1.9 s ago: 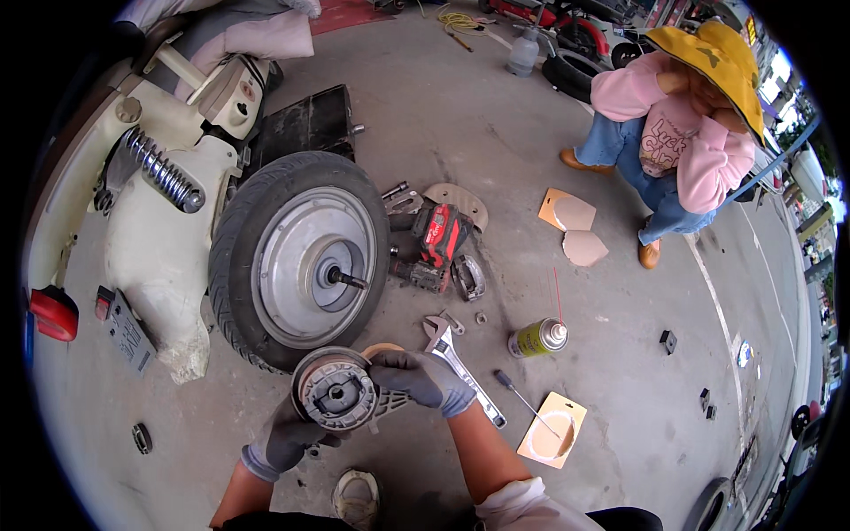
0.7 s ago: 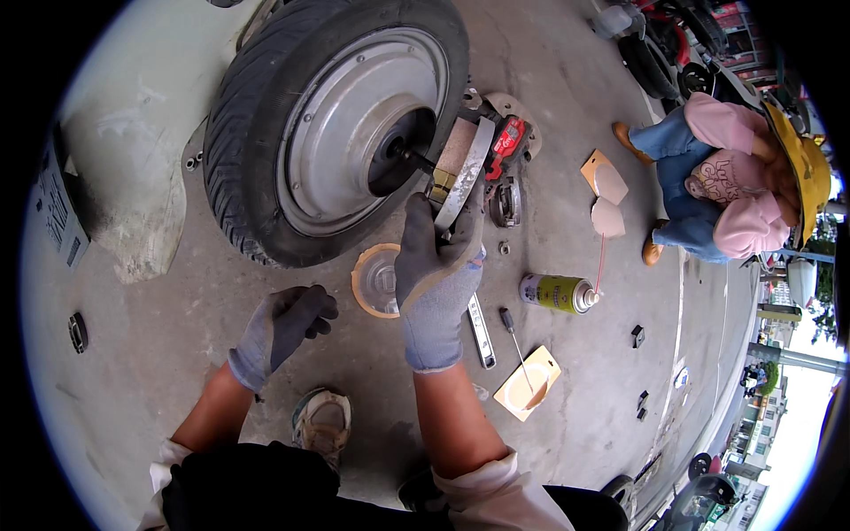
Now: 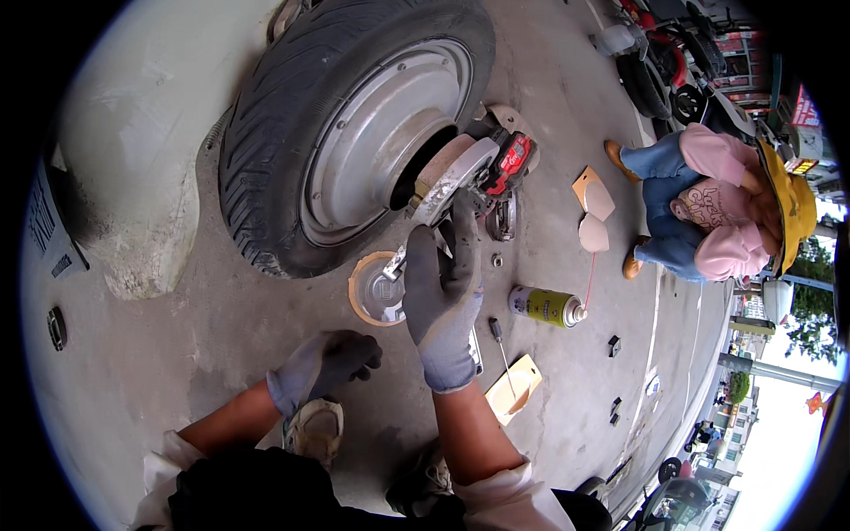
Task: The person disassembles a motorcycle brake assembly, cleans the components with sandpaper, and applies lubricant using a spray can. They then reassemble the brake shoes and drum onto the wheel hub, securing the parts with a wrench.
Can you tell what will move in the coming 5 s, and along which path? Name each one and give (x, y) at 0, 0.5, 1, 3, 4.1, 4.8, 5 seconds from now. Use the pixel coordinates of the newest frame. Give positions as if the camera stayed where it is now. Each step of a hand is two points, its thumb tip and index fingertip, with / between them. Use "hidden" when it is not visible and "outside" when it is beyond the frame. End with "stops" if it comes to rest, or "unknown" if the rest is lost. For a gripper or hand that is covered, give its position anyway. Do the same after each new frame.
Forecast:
round metal drum brake plate with shoes: (449, 179) (439, 177) (419, 173) (417, 182) (371, 157) stops
scooter wheel with black tire and silver hub: (365, 137) (367, 126) (367, 122) (360, 135) (339, 119) (330, 115) (327, 118)
left hand: (373, 341)/(377, 359) (253, 271)/(243, 231) (291, 228)/(228, 159) (296, 238)/(230, 161) (242, 220)/(213, 165) (237, 221)/(206, 167) (244, 223)/(206, 169)
right hand: (435, 234)/(469, 201) (405, 232)/(494, 118) (396, 221)/(470, 112) (408, 144)/(416, 125) (361, 237)/(441, 161) (407, 200)/(459, 135) (415, 196)/(456, 143)

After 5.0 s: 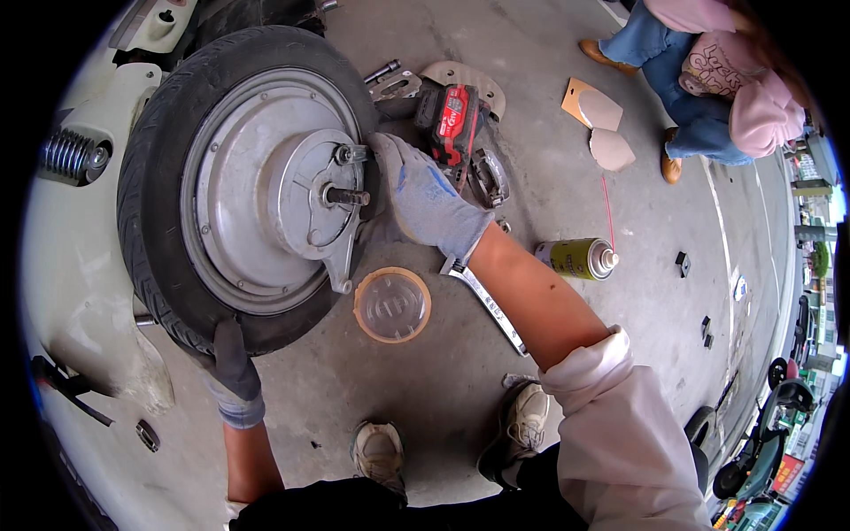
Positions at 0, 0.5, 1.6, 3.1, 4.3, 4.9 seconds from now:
round metal drum brake plate with shoes: (320, 195) (324, 206) (327, 276) (334, 242) stops
scooter wheel with black tire and silver hub: (250, 191) (270, 188) (312, 194) (306, 179) stops
small metal axle nut: (505, 227) (505, 227) (505, 227) hidden (354, 339) (298, 361)
left hand: (223, 318)/(181, 289) (253, 316)/(189, 282) (242, 296)/(211, 255) (376, 377)/(377, 361) (363, 346)/(370, 332) (309, 360)/(309, 342)
right hand: (369, 209)/(376, 138) (409, 247)/(402, 208) (387, 32)/(379, 59) (498, 225)/(509, 216) (373, 337)/(369, 329) (459, 13)/(446, 29)

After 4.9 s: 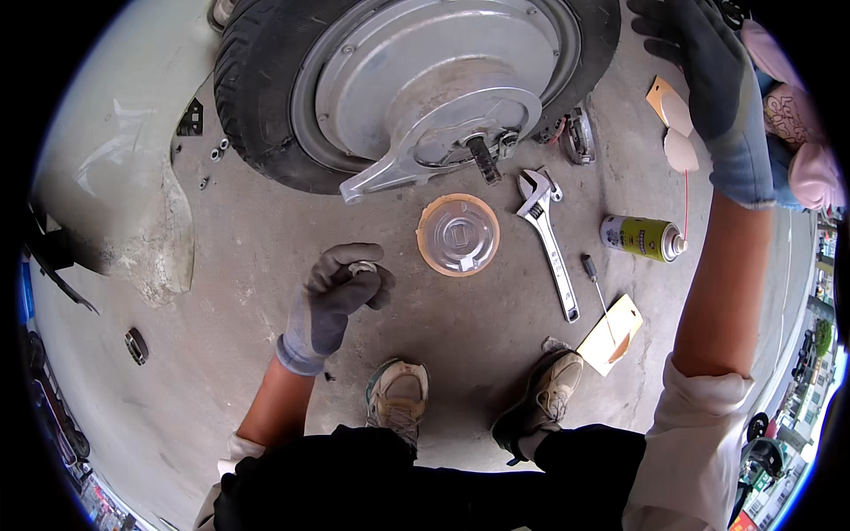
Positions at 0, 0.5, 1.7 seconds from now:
round metal drum brake plate with shoes: (465, 130) (476, 169) (434, 152)
scooter wheel with black tire and silver hub: (422, 73) (386, 96) (378, 75)
left hand: (367, 274)/(372, 254) (224, 226)/(240, 232) (224, 195)/(235, 182)
right hand: outside outside (542, 48)/outside

